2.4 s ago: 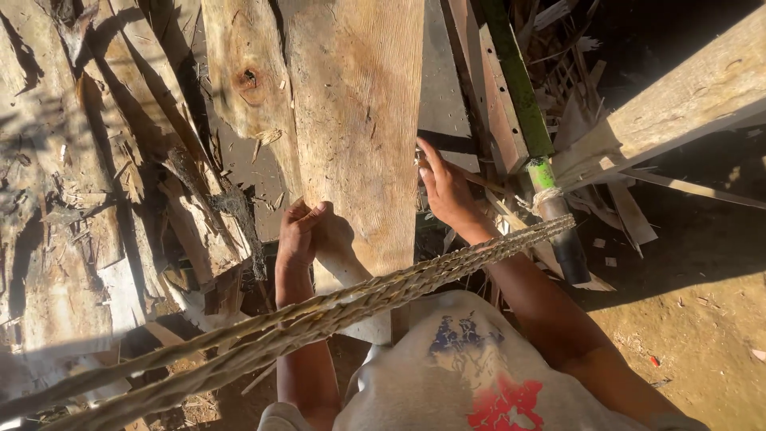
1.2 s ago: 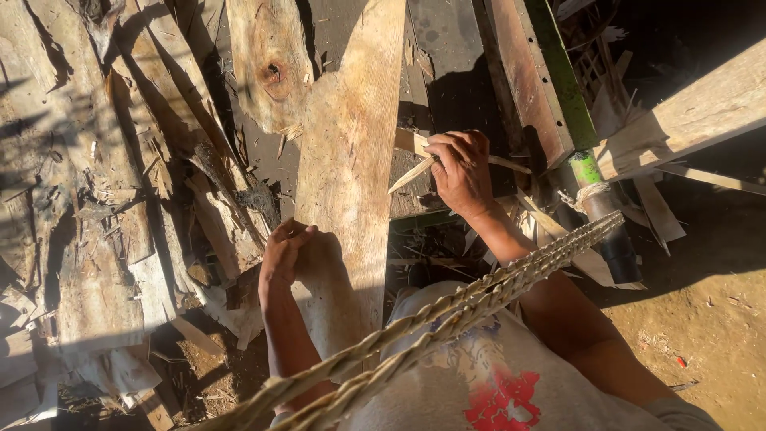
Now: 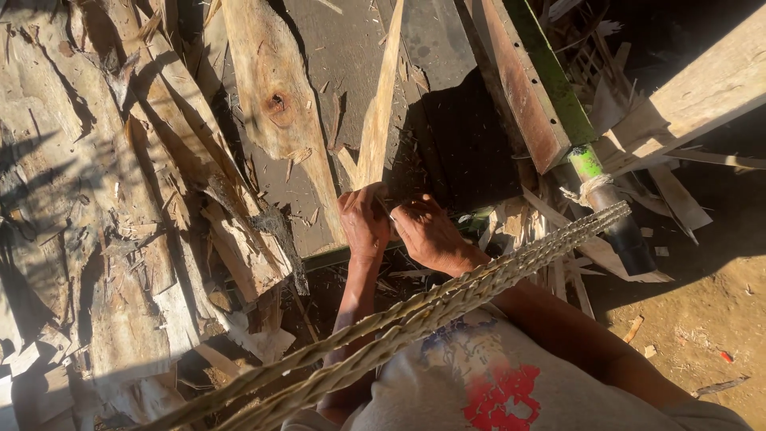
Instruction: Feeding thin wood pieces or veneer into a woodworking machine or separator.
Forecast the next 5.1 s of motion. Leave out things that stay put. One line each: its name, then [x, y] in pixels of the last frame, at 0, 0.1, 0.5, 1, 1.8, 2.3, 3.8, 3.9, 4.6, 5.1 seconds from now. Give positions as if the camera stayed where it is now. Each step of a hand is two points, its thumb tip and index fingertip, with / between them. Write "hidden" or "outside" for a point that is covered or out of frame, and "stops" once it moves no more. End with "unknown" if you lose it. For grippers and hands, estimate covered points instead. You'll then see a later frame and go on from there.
wide wood veneer sheet: [376, 132] [374, 129] [276, 149] [366, 153] [384, 154] [437, 122] [450, 96] [446, 90] [443, 89] [426, 133]
green cutter lever with blade: [553, 96] [553, 96] [553, 96] [553, 96] [553, 96] [559, 98] [522, 106] [509, 111] [521, 100] [530, 109]
left hand: [377, 197]/[381, 184] [353, 188]/[361, 178] [280, 153]/[287, 143] [369, 229]/[334, 226] [388, 235]/[384, 227] [428, 220]/[418, 224] [443, 170]/[430, 159] [442, 173]/[432, 161] [437, 164]/[427, 156] [428, 211]/[423, 209]
right hand: [396, 222]/[398, 218] [391, 236]/[396, 235] [514, 212]/[514, 209] [630, 297]/[656, 285] [588, 252]/[577, 246] [591, 256]/[584, 236] [550, 259]/[566, 241] [534, 261]/[548, 247] [562, 260]/[583, 250] [568, 257]/[581, 246]

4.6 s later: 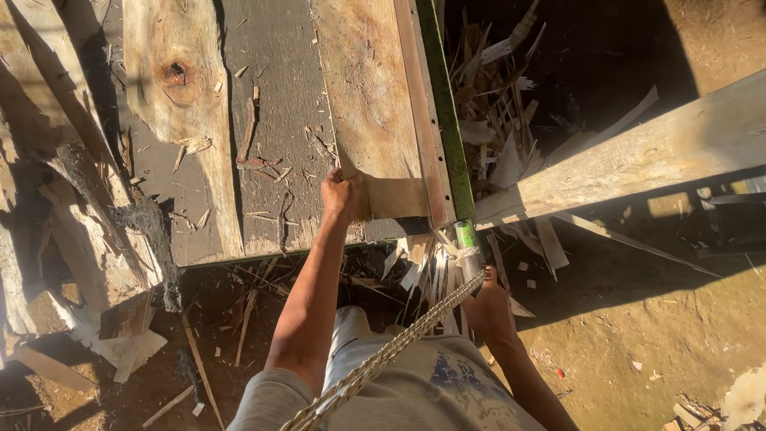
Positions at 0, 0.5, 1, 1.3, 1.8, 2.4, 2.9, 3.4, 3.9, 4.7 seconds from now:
wide wood veneer sheet: [371, 96] [348, 141] [349, 190] [324, 193] [251, 184] [224, 259] [261, 247] [279, 217] [269, 217] [289, 143]
green cutter lever with blade: [445, 134] [453, 147] [456, 154] [456, 154] [456, 154] [456, 154] [456, 154] [456, 154] [456, 154] [450, 135]
left hand: [357, 175]/[348, 164] [344, 226]/[338, 223] [340, 273]/[335, 270] [323, 269]/[320, 263] [223, 287]/[213, 285] [143, 416]/[143, 381] [180, 338]/[189, 321] [198, 286]/[203, 291] [256, 249]/[268, 242] [267, 166]/[272, 167]
right hand: [466, 291]/[485, 283] [471, 293]/[484, 281] [416, 253]/[410, 252] [437, 242]/[431, 246] [459, 253]/[449, 259] [458, 276]/[458, 282] [332, 254]/[331, 242] [319, 229]/[320, 228] [337, 244]/[336, 235] [465, 278]/[477, 259]

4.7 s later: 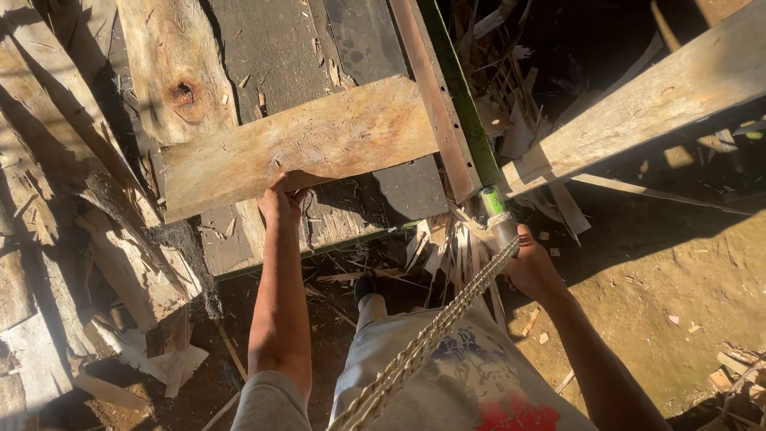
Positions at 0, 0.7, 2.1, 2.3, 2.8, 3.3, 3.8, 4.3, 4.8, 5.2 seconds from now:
wide wood veneer sheet: [299, 147] [298, 142] [363, 94] [369, 89] [375, 90] [375, 101] [385, 93] [385, 93] [385, 93] [376, 99]
green cutter lever with blade: [461, 114] [442, 110] [472, 116] [464, 115] [471, 110] [441, 126] [465, 112] [492, 100] [473, 97] [467, 100]
left hand: [281, 173]/[285, 173] [275, 174]/[279, 172] [356, 201]/[337, 178] [355, 186]/[340, 164] [359, 182]/[345, 161] [362, 188]/[347, 168] [427, 181]/[428, 163] [575, 229]/[536, 231] [491, 219]/[482, 217] [378, 169]/[353, 167]
right hand: [496, 252]/[503, 233] [483, 259]/[500, 234] [500, 256]/[500, 231] [497, 257]/[496, 230] [502, 250]/[509, 224] [474, 262]/[476, 245] [486, 252]/[494, 252] [513, 258]/[511, 251] [483, 268]/[486, 262] [488, 257]/[495, 251]

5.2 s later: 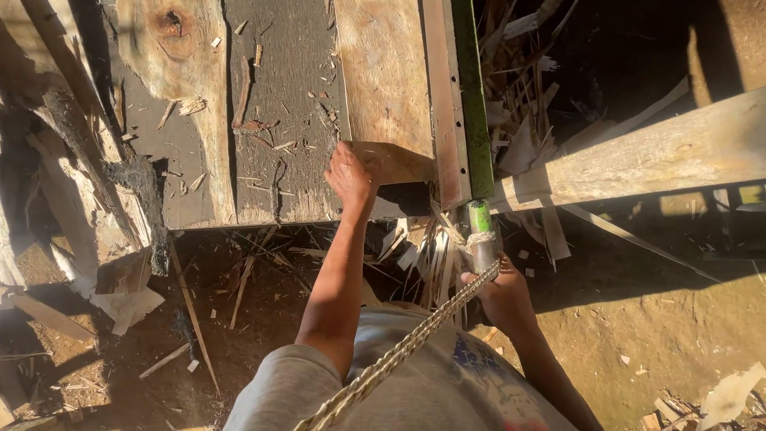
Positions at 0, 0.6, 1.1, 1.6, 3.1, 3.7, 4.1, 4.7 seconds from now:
wide wood veneer sheet: [383, 81] [361, 170] [365, 196] [286, 199] [294, 213] [258, 273] [83, 244] [368, 133]
green cutter lever with blade: [464, 120] [471, 229] stops
left hand: [375, 156]/[349, 149] [340, 269]/[339, 257] [345, 276]/[352, 278] [288, 256]/[290, 257] [275, 252]/[254, 226] [138, 275]/[185, 214] [161, 218]/[148, 198] [323, 122]/[329, 132]
right hand: [466, 276]/[475, 270] [446, 265]/[441, 248] [424, 249]/[420, 251] [457, 268]/[455, 259] [394, 280]/[378, 242] [351, 270]/[327, 270] [216, 263]/[232, 212] [424, 257]/[428, 247]

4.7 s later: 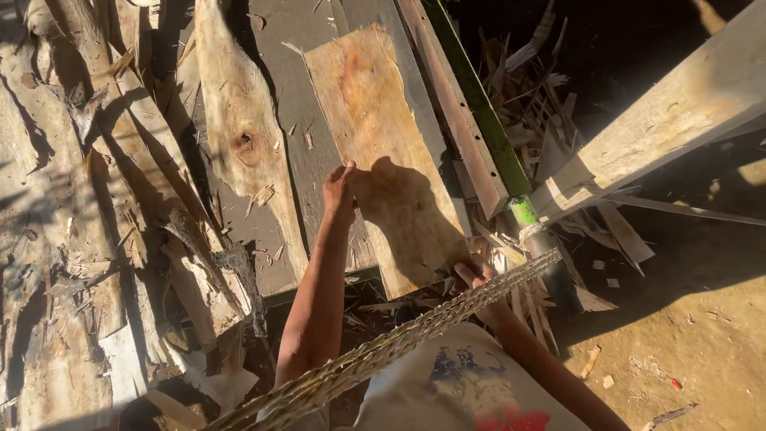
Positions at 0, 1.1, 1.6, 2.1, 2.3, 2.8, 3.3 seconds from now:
wide wood veneer sheet: [385, 162] [396, 109] [401, 108] [398, 108] [398, 108] [398, 108] [385, 113]
green cutter lever with blade: [485, 132] [452, 125] [453, 121] [458, 127] [468, 136] [467, 141] [456, 129]
left hand: [352, 166]/[358, 175] [403, 180]/[376, 160] [404, 172]/[378, 153] [413, 176]/[397, 160] [532, 217]/[535, 204] [558, 269]/[526, 276] [411, 193]/[377, 189]
right hand: [458, 267]/[462, 260] [503, 272]/[518, 244] [507, 267]/[515, 239] [503, 271]/[524, 243] [510, 276]/[528, 251] [497, 298]/[511, 273] [508, 291]/[518, 292]

